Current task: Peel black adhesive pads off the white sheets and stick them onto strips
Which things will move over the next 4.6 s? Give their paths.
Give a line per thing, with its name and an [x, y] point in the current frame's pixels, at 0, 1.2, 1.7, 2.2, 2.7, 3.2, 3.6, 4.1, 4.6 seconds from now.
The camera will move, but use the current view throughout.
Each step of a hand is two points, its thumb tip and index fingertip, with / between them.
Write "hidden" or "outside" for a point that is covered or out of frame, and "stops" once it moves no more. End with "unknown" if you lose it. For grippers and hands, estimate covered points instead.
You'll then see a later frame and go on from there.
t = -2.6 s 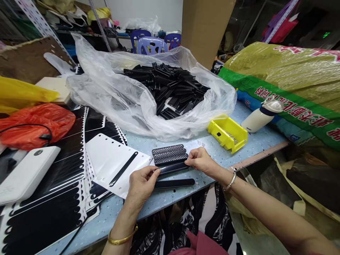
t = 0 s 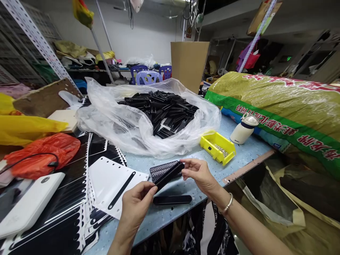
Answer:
black padded strip: [168, 176] [170, 216] [170, 214] [171, 224] [166, 203] [163, 204] [169, 187] [172, 184] [172, 187]
left hand: [157, 186]/[156, 186] [163, 187]/[164, 180] [152, 179]/[160, 178] [159, 183]/[163, 185] [173, 204]/[169, 184] [169, 206]/[173, 188] [151, 185]/[162, 185] [158, 183]/[157, 184] [156, 183]/[155, 197]
right hand: [181, 171]/[179, 161] [160, 205]/[163, 203] [159, 205]/[153, 194] [156, 212]/[151, 204] [160, 183]/[162, 172] [177, 162]/[174, 171] [181, 185]/[178, 184] [182, 185]/[179, 181] [183, 187]/[179, 182]

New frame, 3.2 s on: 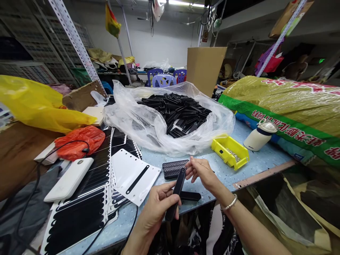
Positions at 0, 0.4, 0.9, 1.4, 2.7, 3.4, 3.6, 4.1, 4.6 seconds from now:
black padded strip: [176, 193] [179, 182] [181, 177] [183, 178] [181, 183] [183, 182] [185, 182] [178, 185] [148, 202]
left hand: [181, 195]/[184, 182] [166, 176]/[174, 178] [172, 175]/[169, 177] [168, 175]/[167, 188] [167, 199]/[170, 186] [177, 199]/[180, 188] [178, 200]/[181, 188] [196, 203]/[193, 184] [131, 202]/[140, 198]
right hand: [189, 158]/[185, 167] [191, 180]/[188, 179] [193, 181]/[190, 177] [193, 184]/[189, 179] [196, 198]/[193, 190] [192, 183]/[193, 188] [196, 181]/[194, 186] [193, 180]/[192, 187] [189, 179]/[186, 175]

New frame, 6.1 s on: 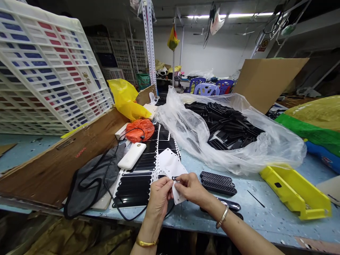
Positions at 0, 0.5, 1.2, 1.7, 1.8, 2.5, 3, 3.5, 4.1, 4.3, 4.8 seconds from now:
black adhesive pad: [176, 178] [176, 181] [178, 177] [175, 172] [173, 173] [176, 174] [156, 171] [133, 168] [206, 179] [214, 180] [240, 182]
white backing sheet: [173, 170] [172, 171] [174, 173] [178, 177] [176, 177] [173, 167] [170, 169] [172, 149] [176, 160] stops
left hand: [176, 180]/[173, 187] [178, 182]/[175, 191] [175, 182]/[173, 187] [167, 181]/[164, 183] [166, 181]/[161, 184] [186, 180]/[180, 186] [172, 176]/[171, 180] [130, 180]/[127, 179] [200, 174]/[199, 172] [210, 179]/[210, 176] [202, 182]/[201, 185]
right hand: [175, 185]/[175, 189] [175, 184]/[177, 190] [182, 173]/[181, 177] [190, 164]/[191, 168] [191, 162]/[190, 166] [181, 177]/[180, 179] [172, 176]/[171, 181] [183, 147]/[184, 150] [219, 180]/[221, 190] [228, 190]/[227, 192] [252, 187]/[248, 189]

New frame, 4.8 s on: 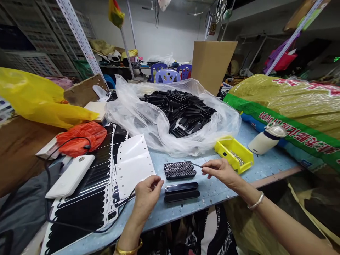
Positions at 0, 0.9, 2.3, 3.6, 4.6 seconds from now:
black adhesive pad: [197, 166] [180, 178] stops
left hand: [161, 180]/[162, 182] [165, 183]/[168, 175] [169, 181]/[170, 176] [169, 180]/[169, 177] [170, 174]/[170, 179]
right hand: [202, 170]/[201, 171] [190, 177]/[188, 176] [186, 178]/[184, 178] stops

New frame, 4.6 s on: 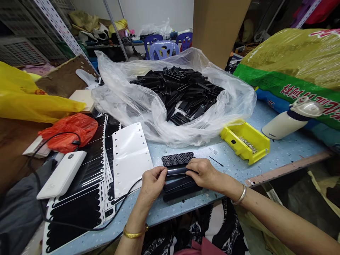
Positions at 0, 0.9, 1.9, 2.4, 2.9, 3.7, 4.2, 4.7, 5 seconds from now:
left hand: [168, 169]/[169, 173] [167, 169]/[169, 172] [167, 170]/[170, 172] [172, 184]/[182, 173] [180, 169]/[179, 169] [180, 168]/[179, 171] stops

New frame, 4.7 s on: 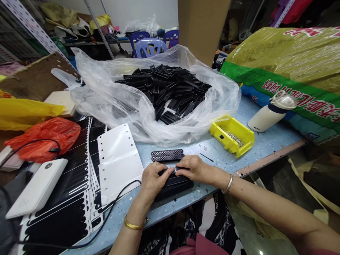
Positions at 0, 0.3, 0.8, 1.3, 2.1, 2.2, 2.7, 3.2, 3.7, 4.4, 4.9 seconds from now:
black perforated strip: [172, 171] [172, 171] [173, 170] [174, 170] [169, 165] [168, 163] [170, 167] [170, 166] [172, 174] stops
black adhesive pad: [172, 170] [172, 170] [173, 169] [174, 169] [169, 165] [168, 163] [170, 167] [170, 166] [172, 173] stops
left hand: [172, 168]/[170, 171] [172, 167]/[170, 172] [172, 167]/[170, 172] [172, 168]/[170, 173] [174, 167]/[166, 175] [171, 165]/[162, 174] [174, 166]/[169, 179] [160, 174]/[158, 168] [159, 172]/[161, 178] [154, 205]/[147, 183] [157, 199]/[151, 178]
right hand: [176, 174]/[175, 169] [178, 174]/[176, 167] [186, 168]/[185, 163] [186, 165]/[184, 168] [180, 159]/[180, 166] [184, 150]/[181, 158] [174, 158]/[176, 168] [185, 150]/[185, 161] [181, 162]/[191, 175] [193, 191]/[190, 167] [191, 183]/[189, 161]

